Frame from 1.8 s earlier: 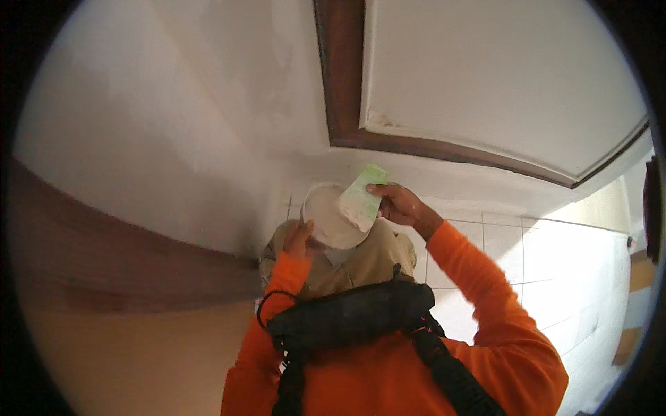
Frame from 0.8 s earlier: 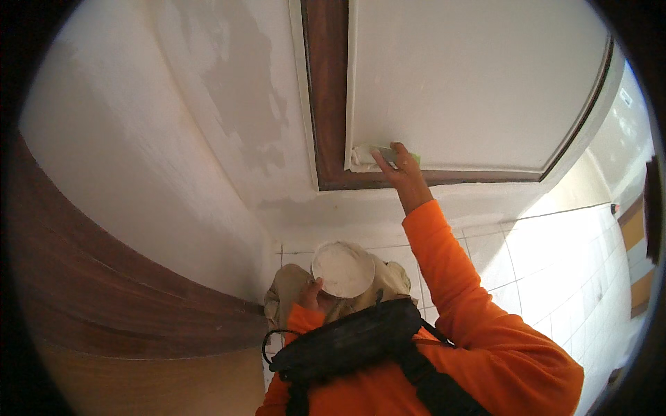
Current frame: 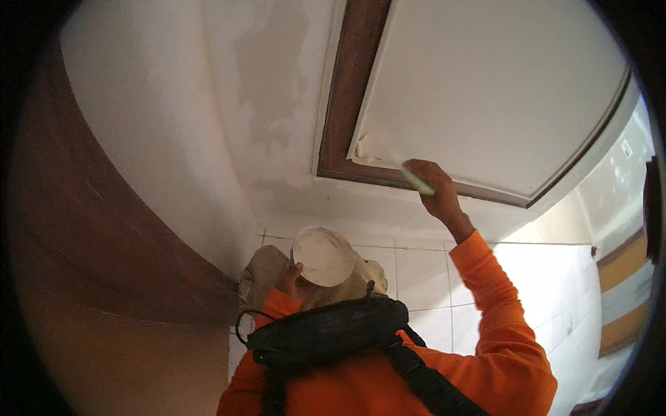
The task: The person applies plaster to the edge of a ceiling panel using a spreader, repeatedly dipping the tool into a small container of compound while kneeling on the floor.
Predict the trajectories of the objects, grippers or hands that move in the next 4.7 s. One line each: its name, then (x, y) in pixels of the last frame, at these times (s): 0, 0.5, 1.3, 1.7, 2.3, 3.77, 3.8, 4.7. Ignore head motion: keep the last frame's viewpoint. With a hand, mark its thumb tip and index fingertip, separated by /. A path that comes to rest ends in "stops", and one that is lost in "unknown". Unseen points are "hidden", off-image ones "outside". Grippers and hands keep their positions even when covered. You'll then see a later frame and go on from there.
green plastic spreader: (408, 175) (375, 161) (385, 160) (395, 172) (367, 164) (366, 171) (367, 171) (393, 177)
right hand: (413, 180)/(412, 161) (395, 170)/(377, 167) (394, 167)/(382, 161) (410, 182)/(397, 176) (377, 178)/(363, 160) (376, 183)/(361, 166) (376, 184)/(360, 166) (414, 188)/(402, 182)

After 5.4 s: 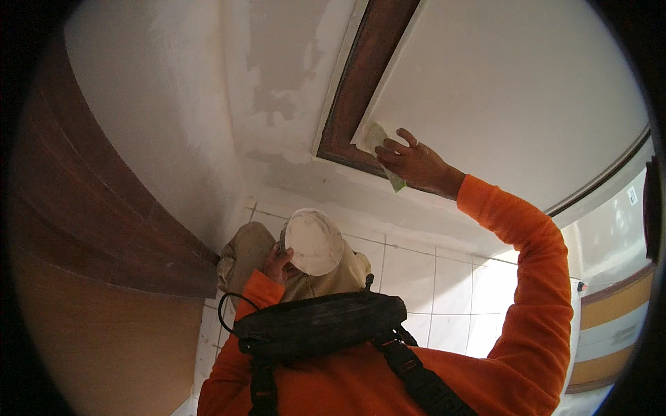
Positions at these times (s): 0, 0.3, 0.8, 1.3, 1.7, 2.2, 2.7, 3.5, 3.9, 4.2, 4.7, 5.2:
green plastic spreader: (383, 156) (386, 158) (384, 154) (385, 153) (425, 189) (405, 119) (413, 172) (351, 175) (457, 212) (465, 203) (473, 204) (495, 209)
left hand: (289, 249)/(290, 241) (290, 248)/(292, 241) (293, 247)/(292, 242) (290, 249)/(292, 244) (290, 249)/(289, 241) (288, 248)/(293, 238) (286, 246)/(291, 236) (279, 248)/(286, 239) stops
right hand: (400, 169)/(382, 163) (403, 170)/(385, 164) (402, 162)/(382, 157) (400, 162)/(387, 160) (432, 184)/(430, 183) (425, 138)/(407, 110) (412, 181)/(413, 176) (351, 185)/(359, 170) (450, 217)/(457, 211) (464, 216)/(468, 195) (475, 228)/(476, 205) (493, 210)/(488, 206)

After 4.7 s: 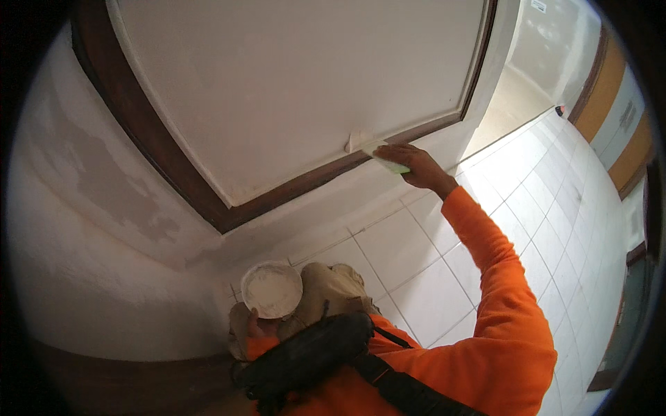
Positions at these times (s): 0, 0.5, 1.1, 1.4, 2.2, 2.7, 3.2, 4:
green plastic spreader: (379, 153) (407, 137) (298, 186) (396, 162) (390, 152) (354, 187) (473, 116) (480, 102)
round white plaster container: (272, 289) (272, 290) (272, 290) (271, 291) (272, 289) (270, 288) (291, 279) (299, 265)
left hand: (252, 310)/(259, 297) (253, 310)/(259, 297) (253, 311)/(259, 297) (250, 315)/(257, 300) (252, 312)/(260, 296) (255, 310)/(258, 295) (279, 301)/(276, 289) (273, 283)/(282, 273)
right hand: (400, 169)/(380, 152) (404, 140)/(400, 139) (291, 198)/(294, 195) (396, 163)/(389, 159) (386, 157)/(385, 160) (368, 190)/(362, 187) (475, 107)/(469, 112) (477, 101)/(478, 100)

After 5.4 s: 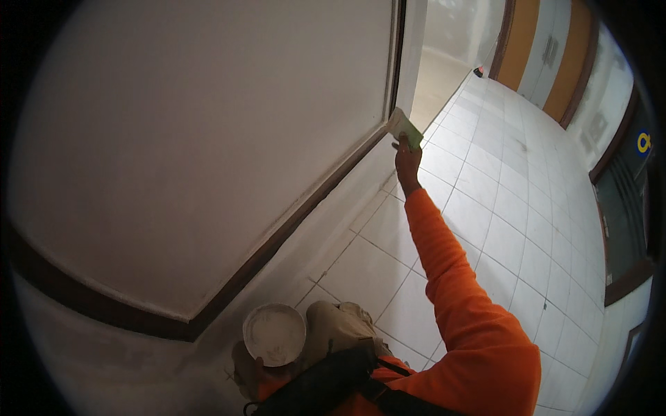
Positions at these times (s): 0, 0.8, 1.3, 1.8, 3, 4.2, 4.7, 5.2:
green plastic spreader: (405, 129) (401, 121) (402, 124) (404, 136) (374, 162) (287, 247) (353, 166) (325, 159)
left hand: (273, 363)/(267, 352) (284, 355)/(259, 349) (280, 352)/(259, 345) (276, 354)/(259, 347) (268, 351)/(265, 342) (260, 357)/(266, 344) (258, 355)/(264, 338) (261, 355)/(266, 336)
right hand: (404, 133)/(400, 130) (397, 129)/(397, 125) (400, 129)/(399, 126) (402, 145)/(399, 139) (377, 172)/(374, 165) (293, 254)/(290, 245) (349, 164)/(349, 155) (310, 156)/(326, 147)

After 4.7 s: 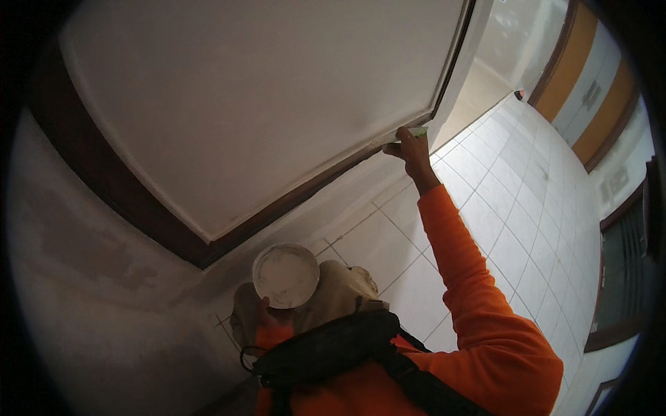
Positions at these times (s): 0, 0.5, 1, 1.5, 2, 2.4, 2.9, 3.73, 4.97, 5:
green plastic spreader: (402, 134) (376, 123) (418, 123) (381, 143) (370, 173) (416, 128) (328, 176) (367, 136) (321, 191) (331, 184)
right hand: (400, 131)/(400, 125) (365, 116)/(379, 113) (415, 128)/(418, 123) (377, 154)/(375, 154) (371, 181)/(366, 178) (411, 131)/(413, 126) (320, 189)/(318, 187) (359, 131)/(367, 128) (321, 199)/(326, 183) (327, 194)/(332, 179)

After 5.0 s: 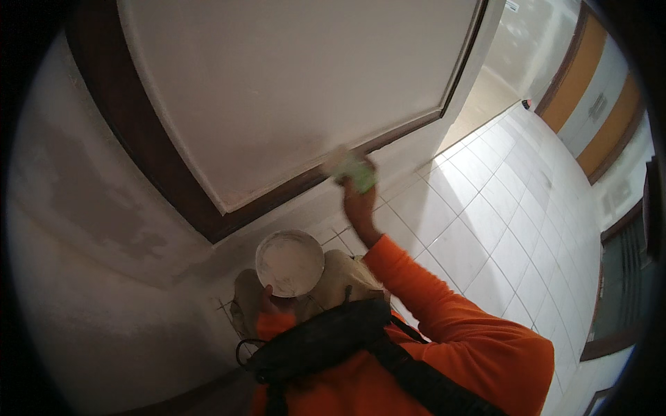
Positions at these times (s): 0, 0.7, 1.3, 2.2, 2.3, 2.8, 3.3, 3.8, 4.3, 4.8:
green plastic spreader: (350, 168) (325, 169) (424, 128) (375, 165) (404, 151) (401, 118) (434, 120) (360, 151) (426, 137) (429, 120)
left hand: (274, 291)/(273, 279) (274, 284)/(281, 267) (287, 293)/(279, 276) (270, 286)/(277, 269) (270, 287)/(278, 271) (280, 282)/(285, 268) (272, 284)/(279, 269) stops
right hand: (346, 177)/(351, 164) (318, 176)/(330, 154) (419, 131)/(428, 122) (379, 166)/(379, 158) (406, 149)/(408, 141) (392, 119)/(405, 112) (431, 121)/(444, 112) (350, 160)/(354, 155) (422, 139)/(421, 138) (424, 124)/(425, 122)

